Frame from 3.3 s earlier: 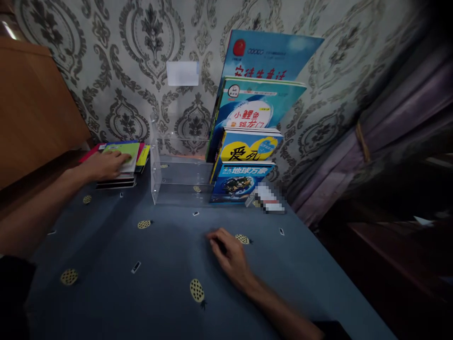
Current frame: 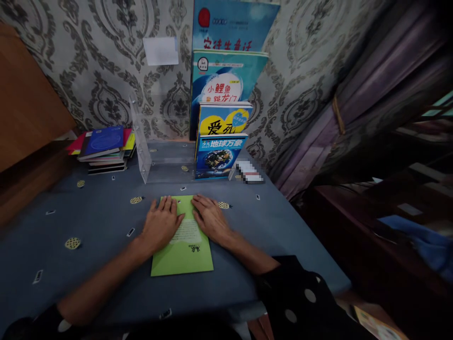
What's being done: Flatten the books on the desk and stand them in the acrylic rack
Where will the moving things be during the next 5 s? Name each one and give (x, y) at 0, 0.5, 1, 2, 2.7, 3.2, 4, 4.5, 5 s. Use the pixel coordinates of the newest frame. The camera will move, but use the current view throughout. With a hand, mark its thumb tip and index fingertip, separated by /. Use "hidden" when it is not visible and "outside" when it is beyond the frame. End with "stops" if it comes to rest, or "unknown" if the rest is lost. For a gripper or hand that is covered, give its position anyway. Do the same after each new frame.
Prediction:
left hand: (181, 213)/(178, 201) (184, 212)/(182, 200) (200, 213)/(202, 201) (170, 210)/(177, 201) (146, 278)/(166, 274) (164, 288)/(186, 272) (162, 219)/(165, 205) (167, 209)/(168, 199) (171, 209)/(175, 199)
right hand: (194, 211)/(188, 202) (197, 209)/(189, 198) (204, 199)/(198, 187) (196, 208)/(191, 199) (195, 208)/(189, 200) (199, 204)/(191, 199) (180, 220)/(175, 211) (173, 212)/(169, 202) (175, 211)/(172, 199)

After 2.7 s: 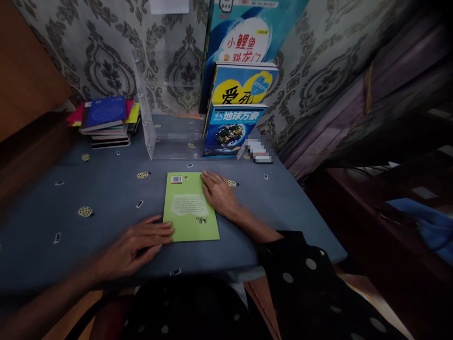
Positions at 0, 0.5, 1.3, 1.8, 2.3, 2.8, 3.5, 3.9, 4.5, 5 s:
left hand: (159, 243)/(177, 241) (175, 252)/(196, 240) (171, 193)/(173, 180) (174, 184)/(176, 176) (179, 184)/(183, 176) (190, 184)/(194, 175) (204, 184)/(208, 174) (206, 183)/(212, 175) (202, 175)/(207, 168) (203, 179)/(209, 173)
right hand: (203, 185)/(197, 177) (206, 181)/(198, 176) (188, 195)/(183, 186) (181, 187)/(177, 178) (183, 187)/(180, 176) (193, 187)/(192, 175) (205, 193)/(204, 177) (203, 222)/(203, 193) (210, 229)/(204, 198) (209, 224)/(204, 196)

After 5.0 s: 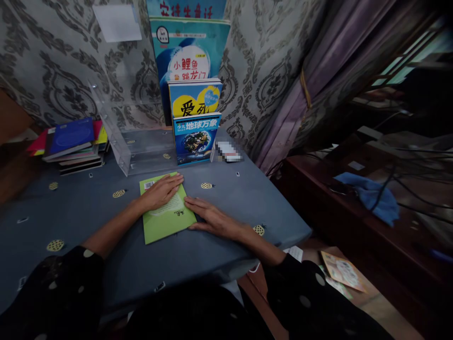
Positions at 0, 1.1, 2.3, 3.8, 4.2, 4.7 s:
green paperback with a girl on the front cover: (166, 207) (166, 205) (165, 204) (162, 203) (166, 204) (167, 217)
left hand: (179, 188)/(185, 181) (184, 213)/(194, 204) (181, 233)/(197, 223) (136, 269)/(151, 244) (135, 268)/(152, 242) (148, 241)/(147, 220)
right hand: (189, 230)/(181, 204) (188, 228)/(185, 201) (194, 231)/(183, 209) (145, 239)/(133, 226) (150, 194)/(144, 184) (161, 195)/(160, 184)

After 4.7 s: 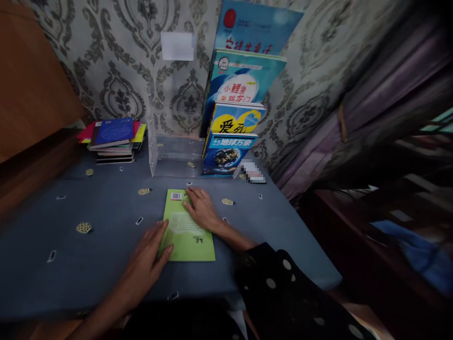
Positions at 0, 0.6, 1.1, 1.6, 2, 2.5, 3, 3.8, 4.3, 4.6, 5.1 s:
green paperback with a girl on the front cover: (187, 224) (182, 248) (186, 217) (187, 208) stops
left hand: (168, 244)/(168, 222) (182, 233)/(178, 218) (184, 206)/(182, 195) (163, 219)/(180, 211) (169, 204)/(172, 192) (171, 190)/(173, 184) (179, 188)/(183, 183) (197, 187)/(203, 184) stops
right hand: (183, 201)/(183, 190) (184, 220)/(188, 202) (206, 200)/(205, 189) (214, 226)/(199, 221) (196, 214)/(194, 201) (194, 205)/(193, 193) stops

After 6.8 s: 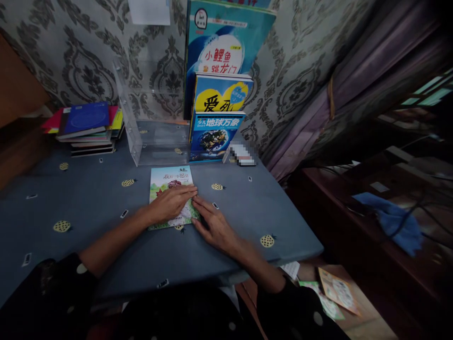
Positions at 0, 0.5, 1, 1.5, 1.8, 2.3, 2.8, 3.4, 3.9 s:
left hand: (187, 198)/(200, 194) (188, 211)/(203, 205) (189, 226)/(206, 218) (182, 232)/(203, 223) (176, 236)/(200, 225) (148, 236)/(172, 223) (148, 253)/(176, 231) (159, 242)/(171, 223) (156, 216)/(162, 201)
right hand: (193, 219)/(186, 201) (197, 235)/(190, 213) (202, 249)/(192, 229) (207, 243)/(195, 231) (204, 242)/(193, 229) (194, 234)/(186, 218) (199, 226)/(191, 212) (175, 247)/(164, 224) (165, 222)/(156, 203)

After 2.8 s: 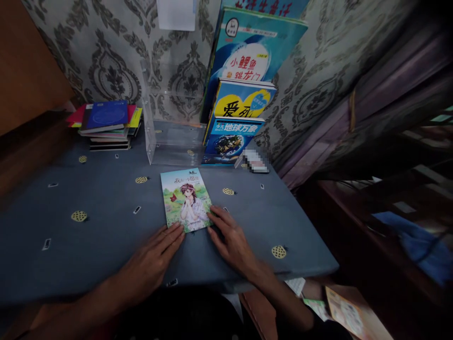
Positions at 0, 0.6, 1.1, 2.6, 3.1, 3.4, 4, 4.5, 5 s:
left hand: (159, 251)/(189, 232) (170, 241)/(183, 223) (168, 215)/(174, 201) (170, 185)/(175, 176) (170, 185)/(175, 176) (170, 185)/(176, 175) (171, 185)/(175, 177) (193, 187)/(197, 177) (200, 206)/(209, 197)
right hand: (210, 229)/(202, 214) (185, 248)/(176, 223) (176, 221)/(168, 202) (189, 184)/(190, 173) (189, 184)/(191, 173) (189, 185)/(190, 172) (189, 191)/(191, 179) (186, 215)/(188, 196) (201, 227)/(198, 207)

